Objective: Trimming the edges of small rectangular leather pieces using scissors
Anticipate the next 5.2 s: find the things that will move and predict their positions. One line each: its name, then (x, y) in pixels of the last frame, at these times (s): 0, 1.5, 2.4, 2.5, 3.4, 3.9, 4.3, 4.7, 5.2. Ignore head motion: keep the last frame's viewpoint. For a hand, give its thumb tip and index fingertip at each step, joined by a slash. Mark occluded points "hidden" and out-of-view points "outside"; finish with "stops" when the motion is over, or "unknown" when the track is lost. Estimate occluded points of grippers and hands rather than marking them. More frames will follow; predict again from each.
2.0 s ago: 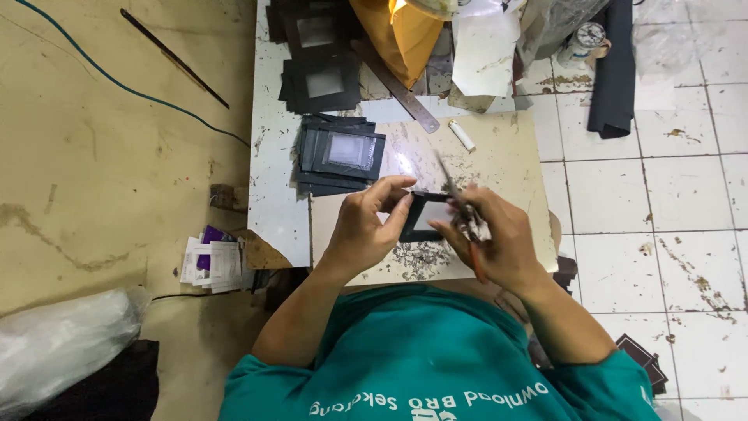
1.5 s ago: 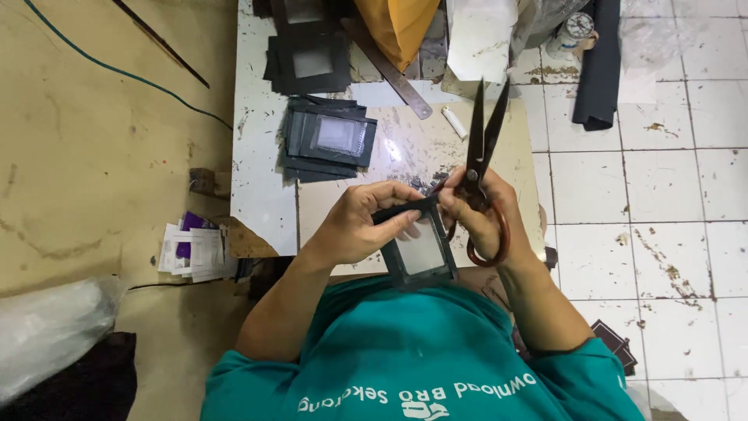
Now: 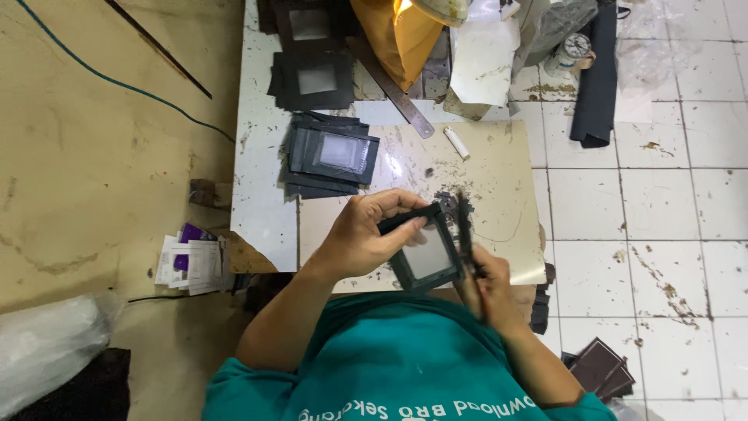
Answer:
large scissors with red-brown handles: (466, 251) (503, 223) (479, 230) (486, 230) (493, 241) (495, 241) (493, 225) (470, 225) (451, 265)
black leather piece with clear window: (424, 249) (444, 235) (431, 254) (429, 248) (442, 241) (439, 235) (443, 220) (423, 255) (415, 260)
left hand: (425, 225)/(432, 212) (406, 212)/(410, 219) (440, 229)/(448, 222) (437, 224)/(444, 221) (437, 227)/(443, 214) (436, 220)/(439, 217) (438, 215)/(444, 206) (426, 226)/(435, 210) (411, 227)/(427, 188)
right hand: (453, 263)/(447, 266) (481, 223)/(484, 225) (455, 242)/(459, 244) (462, 236)/(465, 228) (515, 239)/(506, 232) (511, 242)/(517, 244) (449, 223)/(462, 210) (442, 214)/(455, 214) (432, 286)/(431, 290)

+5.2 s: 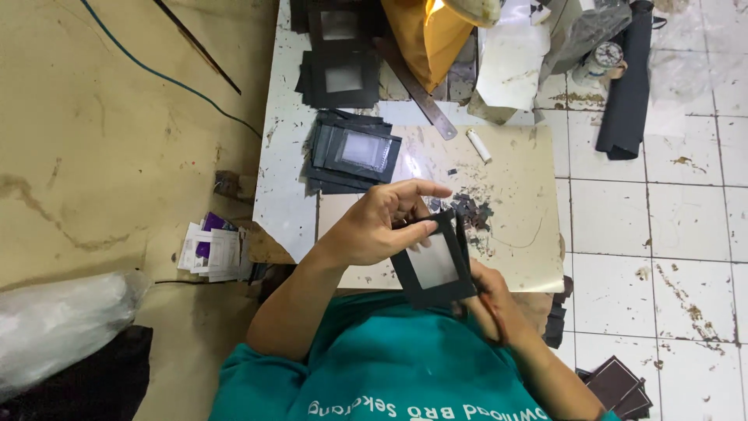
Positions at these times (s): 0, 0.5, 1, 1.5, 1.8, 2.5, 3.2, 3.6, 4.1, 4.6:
large scissors with red-brown handles: (467, 269) (471, 274) (474, 274) (502, 224) (498, 218) (500, 221) (507, 224) (507, 220) (505, 211) (506, 225)
black leather piece with clear window: (431, 261) (433, 261) (435, 257) (417, 197) (354, 84) (345, 80) stops
black leather piece with clear window: (365, 151) (365, 151) (365, 151) (365, 151) (365, 151) (366, 155) (365, 172) (365, 175) (430, 238) (446, 266)
left hand: (430, 227)/(449, 190) (434, 227)/(451, 207) (437, 224)/(453, 203) (401, 165)/(408, 152) (323, 69)/(324, 62) (358, 151)/(348, 130) (353, 160)/(349, 154) (356, 172)/(343, 159) (419, 231)/(418, 215) (448, 239)/(448, 248)
right hand: (447, 288)/(446, 293) (453, 275)/(454, 282) (456, 271)/(454, 282) (489, 223)/(483, 237) (482, 220)/(481, 242) (486, 222)/(479, 231) (491, 224)/(487, 227) (487, 223)/(486, 222) (464, 223)/(476, 203) (463, 234)/(481, 224)

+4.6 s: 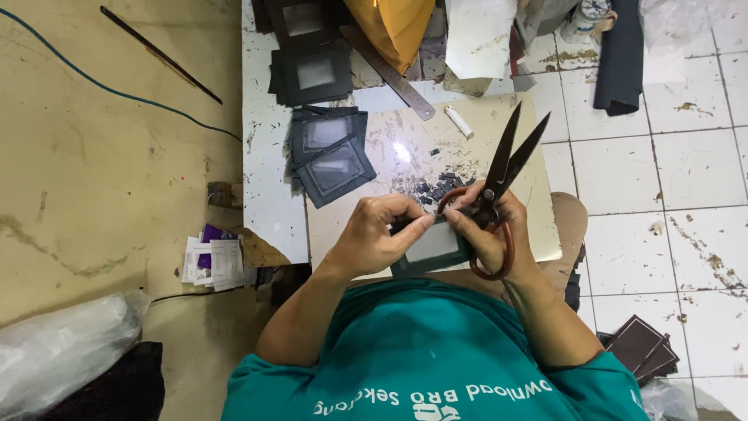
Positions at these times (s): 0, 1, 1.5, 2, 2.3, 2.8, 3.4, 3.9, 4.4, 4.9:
large scissors with red-brown handles: (489, 196) (500, 191) (493, 198) (514, 181) (536, 208) (437, 263) (438, 264) (475, 218) (461, 201) (473, 216)
black leather piece with clear window: (430, 246) (447, 235) (439, 240) (447, 227) (438, 201) (443, 199) (438, 196) (418, 219) (414, 255) (407, 247)
left hand: (428, 218)/(429, 227) (414, 221)/(420, 223) (430, 221)/(436, 225) (404, 219)/(409, 206) (395, 199)/(394, 188) (397, 199)/(400, 188) (396, 200)/(401, 189) (389, 194)/(390, 169) (411, 209)/(424, 186) (413, 220)/(419, 205)
right hand: (447, 211)/(464, 198) (452, 207)/(473, 192) (454, 208)/(473, 197) (471, 190)/(491, 182) (517, 203)/(506, 229) (451, 268)/(422, 281) (443, 263)/(420, 279) (438, 233)/(447, 218) (426, 209)/(432, 198) (444, 223)/(448, 213)

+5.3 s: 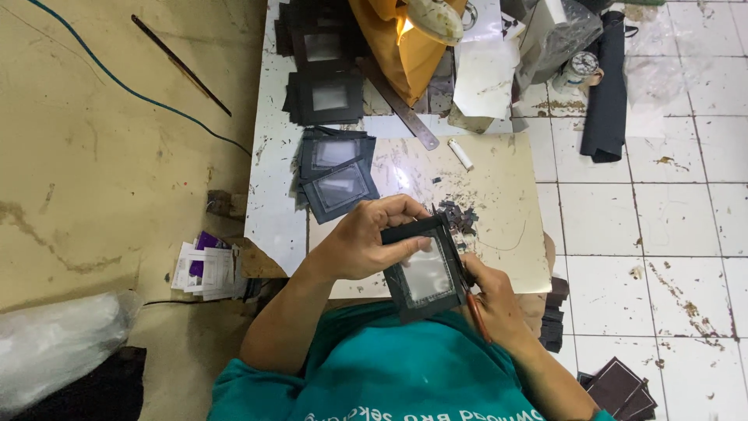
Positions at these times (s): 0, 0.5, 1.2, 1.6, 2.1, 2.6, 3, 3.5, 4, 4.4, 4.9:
large scissors with red-brown handles: (466, 278) (467, 281) (493, 254) (512, 236) (497, 240) (499, 238) (496, 242) (496, 240) (482, 243) (508, 257) (507, 254)
black leather piece with clear window: (424, 269) (427, 268) (440, 244) (455, 242) (443, 248) (445, 244) (442, 247) (443, 242) (434, 258) (436, 251) (444, 255)
left hand: (427, 247)/(433, 228) (436, 239)/(442, 225) (431, 221)/(429, 209) (433, 219)/(429, 220) (420, 221)/(424, 223) (404, 218)/(413, 217) (405, 219)/(409, 220) (405, 217)/(409, 220) (425, 231)/(435, 217) (435, 226)/(436, 223) (442, 234)/(445, 227)
right hand: (450, 284)/(444, 275) (452, 281)/(446, 290) (505, 254)/(473, 270) (488, 236)/(492, 238) (476, 242)/(479, 244) (477, 240)/(481, 243) (473, 244)/(478, 245) (468, 242)/(473, 240) (455, 256)/(463, 261) (484, 273)/(501, 244) (492, 260)/(516, 246)

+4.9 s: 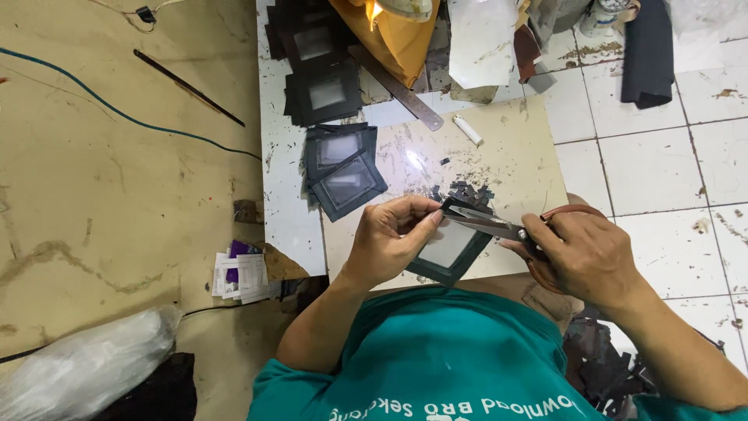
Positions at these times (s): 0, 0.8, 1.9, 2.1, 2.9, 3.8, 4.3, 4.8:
large scissors with red-brown handles: (519, 233) (516, 229) (481, 212) (478, 237) (470, 268) (504, 206) (504, 202) (506, 196)
black leather piece with clear window: (448, 243) (443, 237) (419, 259) (406, 254) (415, 256) (441, 216) stops
left hand: (442, 221)/(445, 214) (440, 222)/(442, 212) (425, 228)/(436, 212) (414, 226)/(426, 201) (419, 223)/(433, 196) (413, 199)/(413, 191) (406, 201)/(408, 199) (402, 193)/(405, 193)
right hand: (504, 240)/(528, 223) (522, 235)/(527, 222) (445, 212)/(453, 206) (447, 249)/(450, 250) (449, 265)/(445, 273) (482, 211)/(491, 225) (479, 211)/(484, 212) (481, 204)/(484, 204)

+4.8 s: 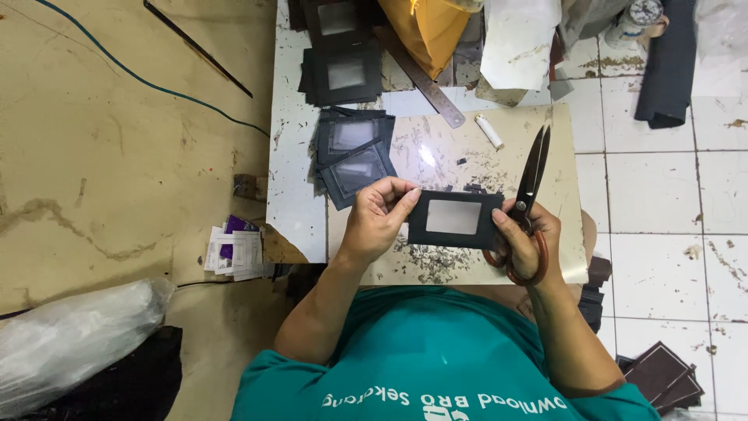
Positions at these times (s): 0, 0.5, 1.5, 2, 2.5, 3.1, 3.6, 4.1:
large scissors with red-brown handles: (522, 207) (526, 203) (500, 213) (516, 219) (531, 207) (460, 278) (459, 275) (470, 254)
black leather piece with clear window: (453, 219) (354, 73) stops
black leather piece with clear window: (358, 173) (358, 173) (444, 251) (452, 248) (462, 240) (473, 211) (479, 217) (456, 216)
left hand: (417, 191)/(420, 191) (313, 61)/(287, 42) (453, 235)/(452, 232) (435, 225)/(436, 229) (419, 220)/(428, 209) (425, 206)/(429, 193) (429, 211)/(434, 198) (421, 200)/(430, 194)
right hand: (495, 212)/(498, 212) (500, 208)/(499, 212) (456, 225)/(468, 211) (478, 221)/(491, 214) (484, 213)/(501, 204) (477, 284)/(442, 293) (472, 278)/(438, 290) (470, 255)/(450, 283)

